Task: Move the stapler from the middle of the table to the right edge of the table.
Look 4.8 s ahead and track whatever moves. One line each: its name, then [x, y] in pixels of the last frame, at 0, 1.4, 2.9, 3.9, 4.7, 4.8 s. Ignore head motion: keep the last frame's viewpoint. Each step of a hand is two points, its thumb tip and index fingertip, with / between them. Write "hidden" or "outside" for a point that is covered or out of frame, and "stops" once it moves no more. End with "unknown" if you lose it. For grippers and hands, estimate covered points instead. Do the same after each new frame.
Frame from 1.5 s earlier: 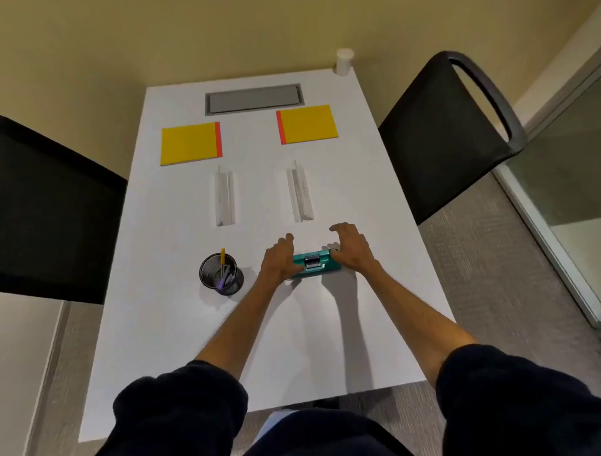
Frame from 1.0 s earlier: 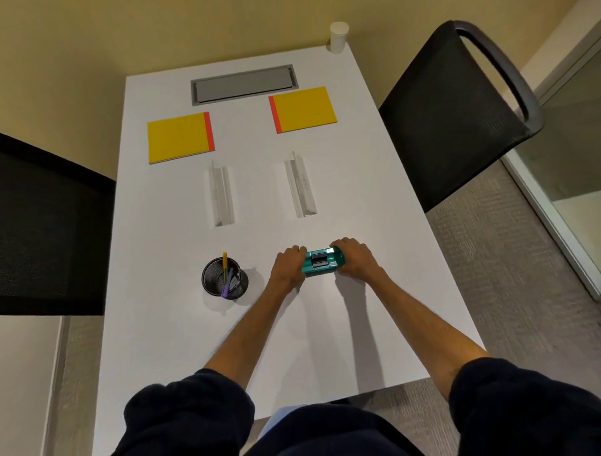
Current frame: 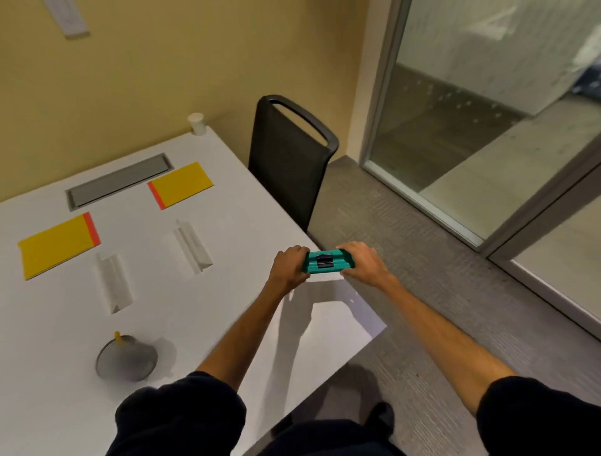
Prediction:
teal stapler: [327, 261] [441, 137] [298, 70] [196, 84] [151, 118] [144, 120]
left hand: [314, 271]/[309, 254] [428, 147]/[424, 133] [295, 80]/[285, 72] [200, 91]/[186, 87] [150, 120]/[138, 119] [145, 124]/[128, 120]
right hand: [342, 271]/[339, 248] [453, 145]/[450, 130] [308, 71]/[297, 63] [206, 79]/[191, 76] [162, 113]/[147, 112] [158, 118]/[143, 116]

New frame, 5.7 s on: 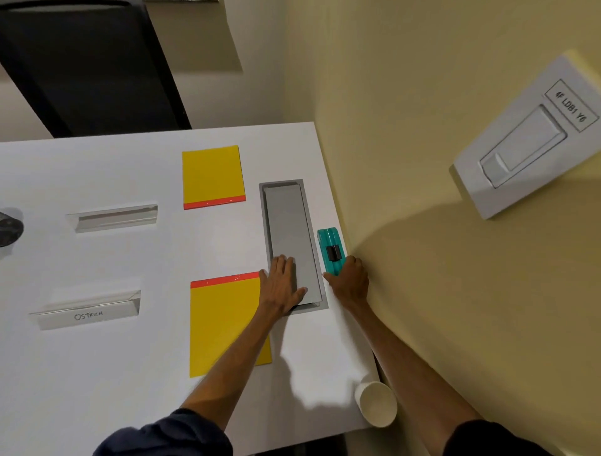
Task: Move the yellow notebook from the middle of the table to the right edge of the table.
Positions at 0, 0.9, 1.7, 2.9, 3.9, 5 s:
yellow notebook with red spine: [228, 322] [228, 322] [228, 322] [225, 315] [263, 304] [316, 338]
left hand: [309, 285]/[290, 257] [299, 291]/[288, 265] [218, 307]/[212, 288] [202, 311]/[194, 306] [226, 298]/[220, 288] [290, 328]/[280, 312]
right hand: [325, 272]/[346, 262] [319, 273]/[347, 260] [269, 282]/[282, 268] [237, 314]/[258, 277] [285, 274]/[301, 267] [321, 343]/[342, 305]

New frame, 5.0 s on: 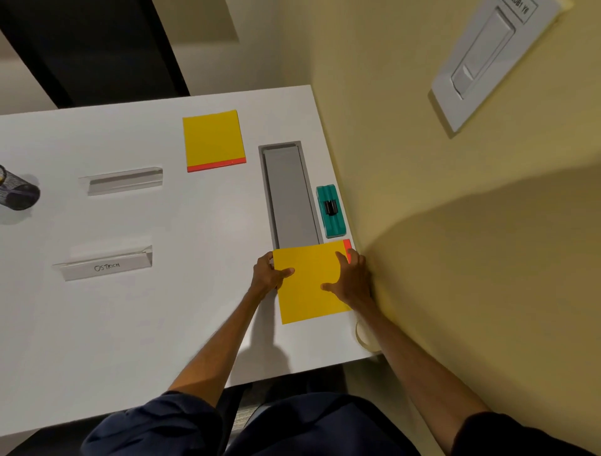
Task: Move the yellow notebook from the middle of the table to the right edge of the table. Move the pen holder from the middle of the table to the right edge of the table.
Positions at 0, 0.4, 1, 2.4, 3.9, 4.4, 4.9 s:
left hand: [290, 271]/[281, 260] [304, 284]/[272, 255] [317, 292]/[293, 266] [309, 280]/[284, 250] outside outside outside
right hand: [319, 285]/[338, 252] [319, 285]/[332, 251] [317, 285]/[334, 248] [330, 270]/[342, 246] [29, 408]/[41, 348] outside outside

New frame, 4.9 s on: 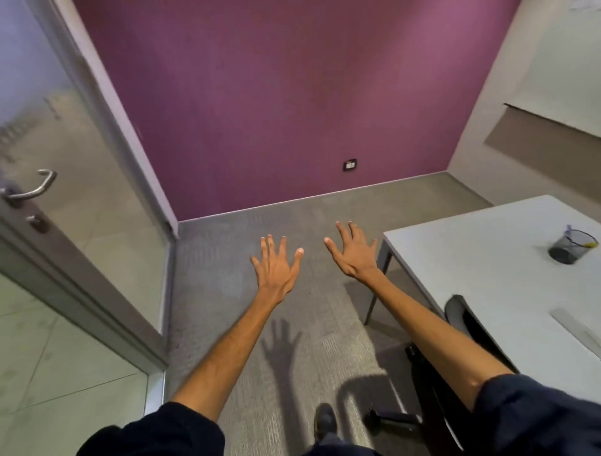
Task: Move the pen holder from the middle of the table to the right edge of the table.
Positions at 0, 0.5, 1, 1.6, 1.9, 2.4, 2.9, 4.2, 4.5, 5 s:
black mesh pen holder: [571, 246] [571, 246] [571, 246] [571, 246] [571, 246] [571, 246] [571, 246] [571, 246] [572, 247] [587, 239]
left hand: [299, 251]/[281, 238] [271, 210]/[258, 199] [294, 168]/[286, 162] [341, 138]/[336, 131] [372, 140]/[368, 134] [436, 137]/[434, 130] [500, 161]/[504, 158] [564, 215]/[593, 228] [569, 220]/[590, 234] [579, 214]/outside
right hand: [328, 238]/[340, 223] [292, 203]/[303, 191] [310, 166]/[320, 158] [359, 138]/[370, 136] [386, 142]/[399, 145] [448, 139]/[460, 143] [512, 168]/[528, 176] [557, 221]/[585, 241] [563, 220]/[592, 241] [578, 214]/outside

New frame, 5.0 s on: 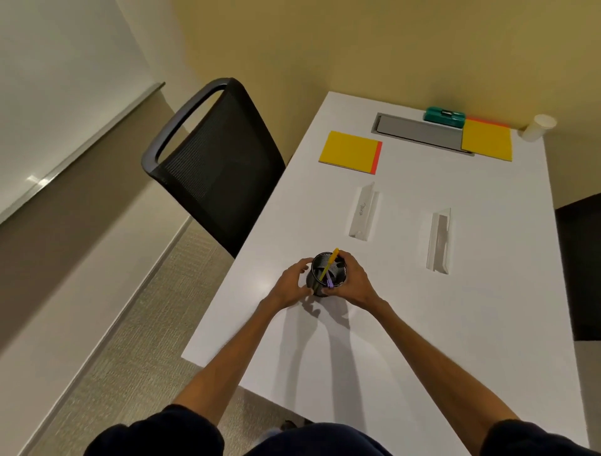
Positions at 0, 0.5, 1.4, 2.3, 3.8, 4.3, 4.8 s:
black mesh pen holder: [327, 273] [215, 282] [26, 272] [110, 127] [277, 56] [329, 72] [373, 80]
left hand: [310, 292]/[312, 261] [218, 309]/[199, 280] [17, 297]/[1, 273] [93, 139]/[95, 120] [260, 56]/[271, 44] [313, 68]/[327, 58] [356, 74]/[370, 69]
right hand: [322, 292]/[335, 255] [212, 306]/[214, 266] outside/[15, 252] [88, 131]/[113, 112] [259, 47]/[281, 44] [312, 60]/[338, 60] [355, 68]/[381, 71]

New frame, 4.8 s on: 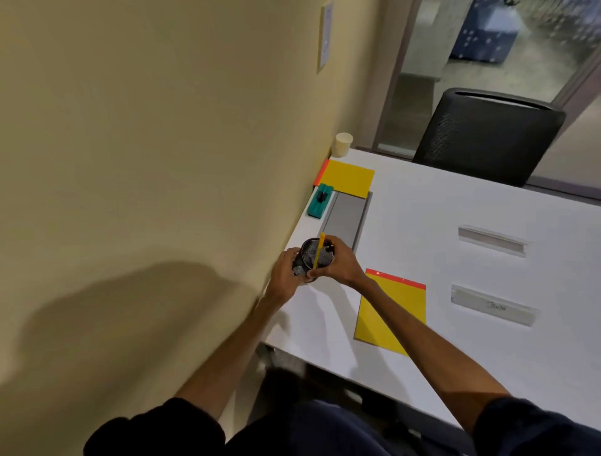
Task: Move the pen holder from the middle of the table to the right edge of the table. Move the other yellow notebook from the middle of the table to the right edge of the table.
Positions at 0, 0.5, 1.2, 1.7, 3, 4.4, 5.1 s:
black mesh pen holder: [314, 257] [308, 231] [304, 222] stops
yellow notebook with red spine: [394, 310] [394, 310] [394, 310] [394, 310] [390, 312] [378, 266] [333, 271]
left hand: [312, 279]/[301, 256] [308, 247]/[298, 228] [302, 233]/[295, 219] [305, 255]/[298, 237] [385, 307]/[376, 276] [379, 235]/[375, 229] [310, 249]/[305, 244]
right hand: [309, 276]/[322, 242] [303, 242]/[316, 215] [302, 231]/[313, 202] [318, 237]/[331, 217] [399, 309]/[422, 305] [402, 233]/[395, 250] [351, 269]/[368, 271]

